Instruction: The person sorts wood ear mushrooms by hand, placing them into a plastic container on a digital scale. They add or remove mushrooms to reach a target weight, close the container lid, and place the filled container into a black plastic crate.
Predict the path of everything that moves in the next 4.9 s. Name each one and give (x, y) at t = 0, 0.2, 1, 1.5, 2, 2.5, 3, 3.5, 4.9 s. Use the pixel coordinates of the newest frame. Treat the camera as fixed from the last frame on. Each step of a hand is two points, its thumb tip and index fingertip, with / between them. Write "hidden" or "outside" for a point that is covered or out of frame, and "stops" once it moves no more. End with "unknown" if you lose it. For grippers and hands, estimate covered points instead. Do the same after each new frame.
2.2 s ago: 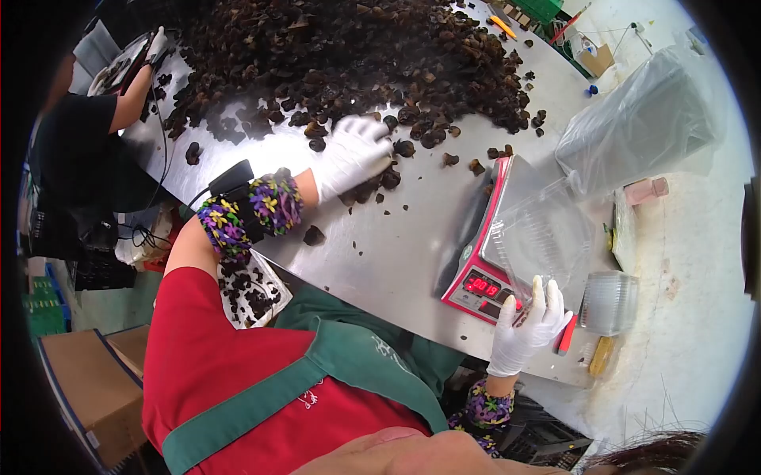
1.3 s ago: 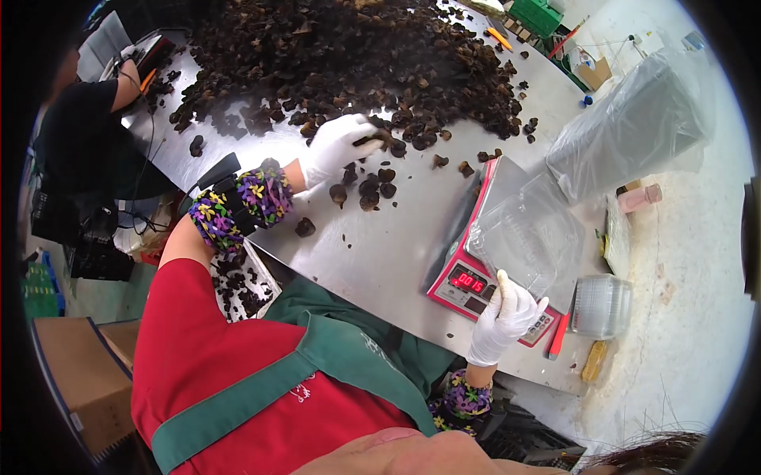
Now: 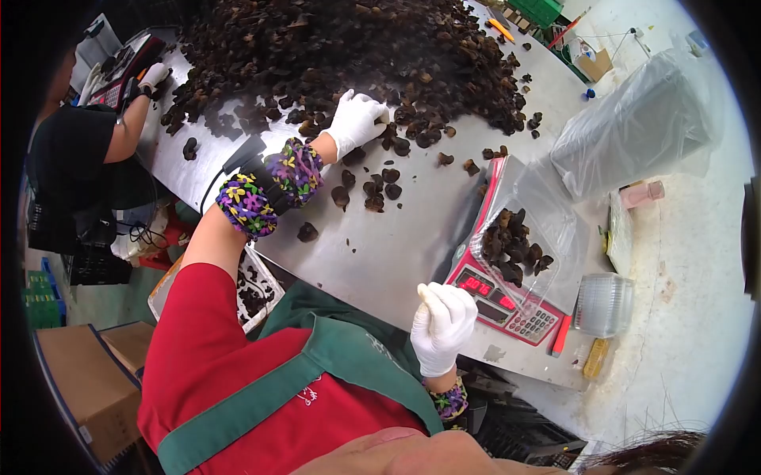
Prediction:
large handful of wood ear mushrooms: (378, 189) (378, 189) (378, 189) (378, 189) (365, 194) (340, 193) (344, 187) stops
left hand: (378, 124)/(383, 121) (375, 124)/(384, 116) (193, 229)/(176, 211) (342, 206)/(353, 163) (344, 143)/(347, 129) (349, 107)/(341, 76) (345, 111)/(350, 106) (354, 93)/(360, 89) (319, 201)/(312, 141)
right hand: (421, 303)/(422, 288) (408, 298)/(405, 284) (379, 290)/(374, 279) (361, 221)/(378, 186) (354, 198)/(380, 164) (325, 209)/(345, 165) (332, 223)/(366, 180) (335, 220)/(363, 181) (332, 223)/(374, 170)

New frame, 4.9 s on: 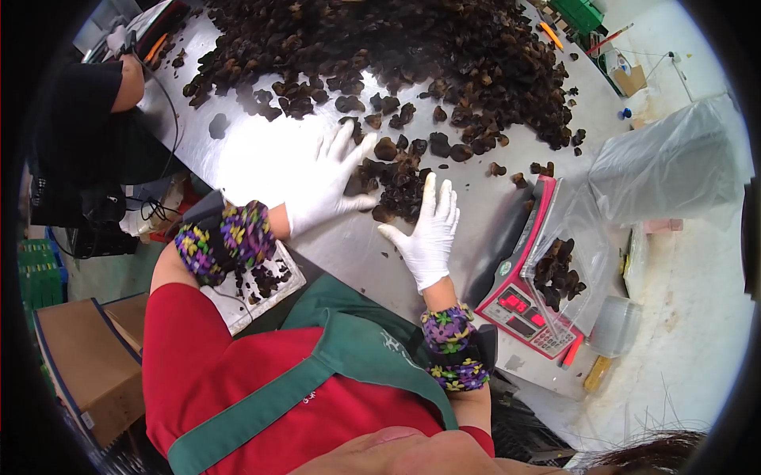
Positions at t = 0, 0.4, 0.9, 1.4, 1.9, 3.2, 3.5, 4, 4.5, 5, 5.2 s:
large handful of wood ear mushrooms: (400, 188) (401, 187) (393, 190) (388, 197) (538, 252) (558, 257) (559, 269) (560, 276) (561, 283) stops
left hand: (371, 201)/(371, 136) (392, 198)/(395, 159) (414, 151)/(419, 104) (398, 180)/(401, 171) (559, 221)/(556, 218) (598, 231)/(591, 240) (594, 225)/(589, 233) (580, 336)/(603, 322) (255, 255)/(253, 234) (496, 260)/(519, 230) (542, 261)/(569, 225)
right hand: (381, 225)/(434, 176) (382, 224)/(417, 184) (371, 211)/(427, 160) (379, 201)/(418, 166) (524, 253)/(595, 236) (555, 260)/(564, 265) (582, 266)/(584, 260) (576, 324)/(582, 307) (563, 348)/(566, 336) (567, 356)/(568, 344) (599, 324)/(598, 308)

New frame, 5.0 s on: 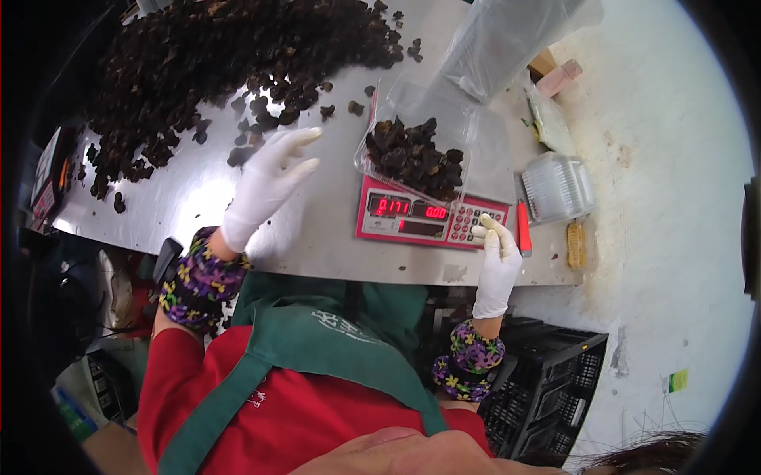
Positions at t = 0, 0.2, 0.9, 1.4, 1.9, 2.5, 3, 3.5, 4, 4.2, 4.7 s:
clear plastic clamshell container: (419, 145) (425, 141) (425, 147) (419, 161) (474, 202) (553, 449) hidden hidden hidden hidden hidden
clear plastic clamshell container: hidden hidden hidden hidden hidden hidden hidden (557, 186) (541, 175) (442, 146) (426, 139)
large handful of wood ear mushrooms: (413, 157) (413, 157) (420, 150) (420, 162) (462, 196) (553, 447) hidden hidden hidden hidden hidden
handful of wood ear mushrooms: hidden hidden hidden hidden hidden hidden hidden (263, 109) (267, 112) (290, 103) (318, 105)
left hand: (312, 169)/(316, 133) (375, 150)/(376, 102) (379, 142)/(376, 116) (365, 173)/(363, 167) (411, 234)/(408, 223) (365, 181)/(374, 176) (336, 194)/(344, 188) (221, 173)/(217, 153) (278, 131)/(275, 92) (294, 122)/(296, 92) (329, 110)/(332, 95)
right hand: (489, 230)/(484, 218) (505, 179)/(497, 167) (464, 185)/(483, 166) (455, 209)/(455, 206) (478, 230)/(494, 208) (573, 446)/(573, 452) (584, 321)/(593, 307) (558, 199)/(563, 195) (540, 175)/(542, 173) (436, 186)/(437, 176) (415, 198)/(409, 180)

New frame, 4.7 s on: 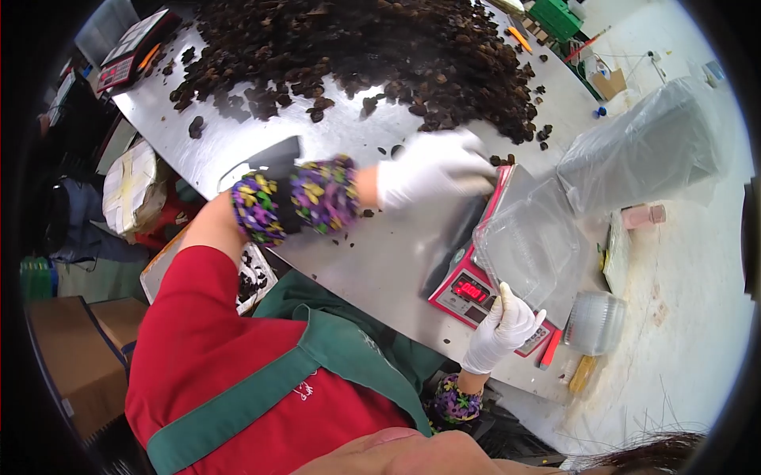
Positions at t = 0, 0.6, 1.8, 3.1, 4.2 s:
handful of wood ear mushrooms: (470, 176) (513, 259) stops
left hand: (478, 188)/(486, 175) (455, 202)/(467, 189) (498, 243)/(502, 233) (474, 104)/(463, 93) (376, 213)/(395, 178)
right hand: (498, 298)/(504, 284) (503, 320)/(515, 307) (500, 305)/(510, 293) (381, 254)/(383, 236) (410, 180)/(422, 161)

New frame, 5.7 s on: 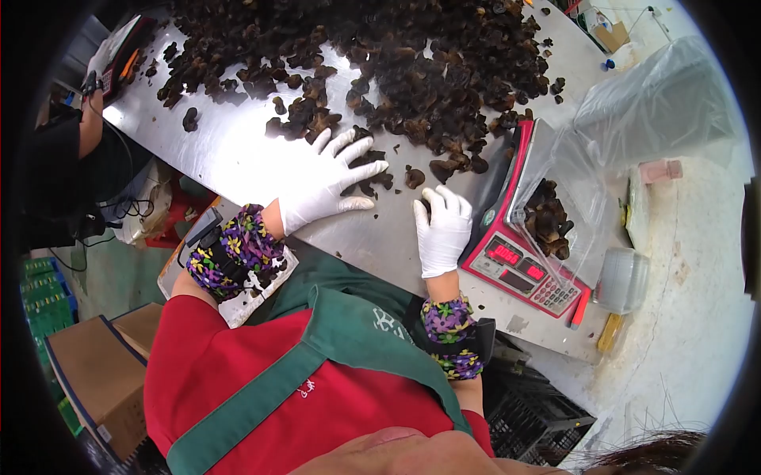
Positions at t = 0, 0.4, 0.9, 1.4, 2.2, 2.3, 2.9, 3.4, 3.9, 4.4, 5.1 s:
handful of wood ear mushrooms: (366, 170) (325, 178) (572, 221) (554, 223) stops
dark wood ear mushroom piece: hidden hidden hidden hidden hidden hidden (329, 142) (350, 169) (415, 183) hidden hidden
brown wood ear mushroom piece: hidden hidden hidden hidden hidden hidden hidden (320, 139) (320, 139) (320, 139) (377, 191)
left hand: (368, 199)/(382, 162) (344, 174)/(345, 166) (588, 238)/(598, 228) (470, 163)/(477, 157) (387, 128)/(393, 116) (389, 131)/(400, 117) (332, 132)/(341, 119) (340, 156)/(350, 148) (199, 187)/(193, 174) (328, 166)/(326, 106) (370, 202)/(373, 188)
right hand: (420, 205)/(430, 190) (484, 246)/(499, 237) (589, 268)/(598, 254) (505, 299)/(510, 290) (416, 223)/(413, 215) (416, 223)/(413, 215) (412, 219)/(408, 209) (363, 191)/(366, 166) (426, 198)/(426, 184) (380, 201)/(403, 163) (382, 190)/(379, 170)

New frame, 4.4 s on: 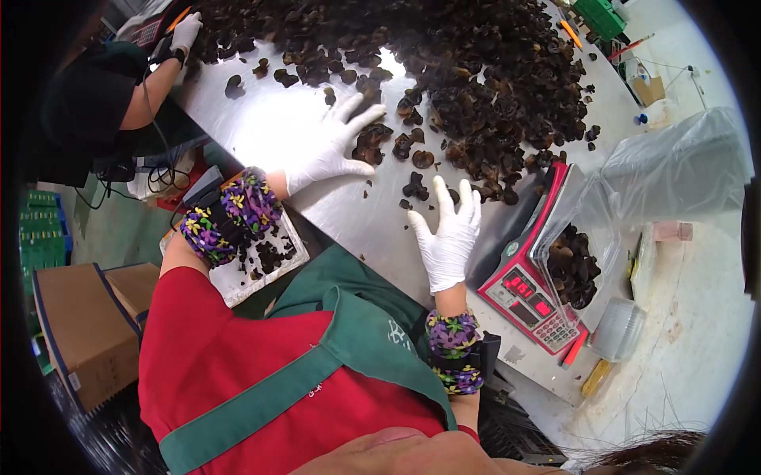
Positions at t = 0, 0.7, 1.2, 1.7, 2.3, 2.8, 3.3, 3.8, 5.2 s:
brown wood ear mushroom piece: (371, 142) (421, 205) (427, 241) (413, 261) (434, 247) hidden hidden hidden hidden
left hand: (370, 169)/(382, 109) (409, 213)/(413, 200) (411, 236)/(414, 228) (372, 228)/(368, 224) (372, 96)/(380, 76) (385, 137)/(387, 86) (384, 97)/(386, 91) (253, 163)/(252, 150) (544, 212)/(554, 207)
right hand: (414, 214)/(444, 181) (423, 205)/(423, 184) (427, 238)/(425, 221) (416, 256)/(409, 242) (428, 244)/(435, 229) (436, 243)/(437, 231) (435, 244)/(437, 233) (435, 245)/(436, 233) (587, 297)/(605, 286)

